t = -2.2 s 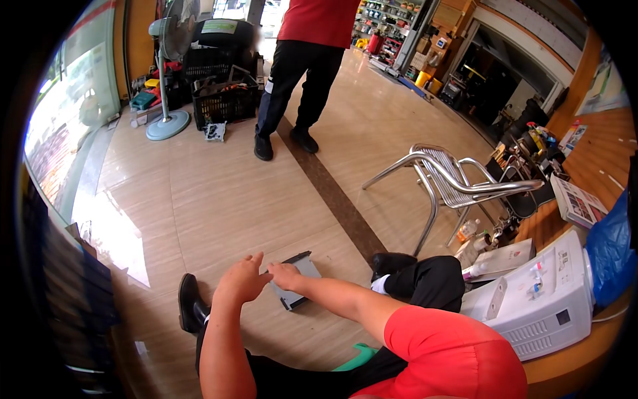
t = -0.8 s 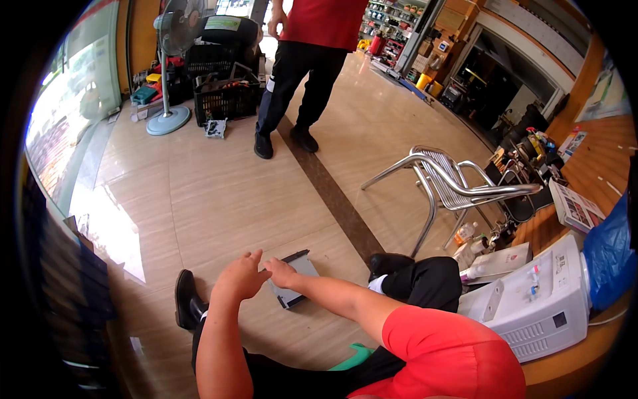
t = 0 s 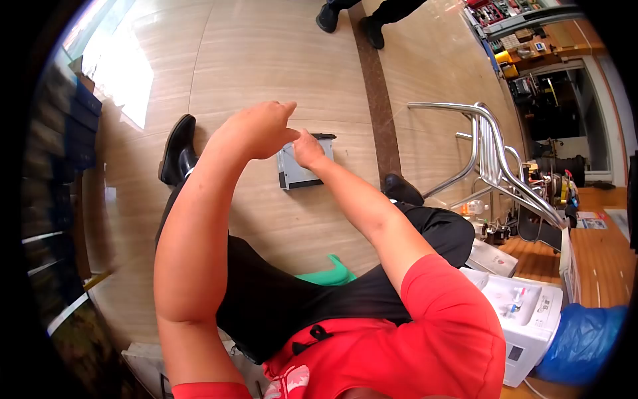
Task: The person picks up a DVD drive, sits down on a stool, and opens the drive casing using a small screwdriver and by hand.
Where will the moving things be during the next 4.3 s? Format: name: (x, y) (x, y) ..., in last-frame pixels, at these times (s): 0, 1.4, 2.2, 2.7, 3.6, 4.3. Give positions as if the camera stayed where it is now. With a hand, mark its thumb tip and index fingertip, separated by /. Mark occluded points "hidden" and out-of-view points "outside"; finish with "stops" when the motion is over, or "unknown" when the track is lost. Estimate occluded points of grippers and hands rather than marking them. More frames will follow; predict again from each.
left hand: (293, 135)/(287, 107) (291, 138)/(286, 118) (287, 139)/(284, 120) (287, 139)/(285, 119) (286, 140)/(280, 128) (286, 140)/(280, 127)

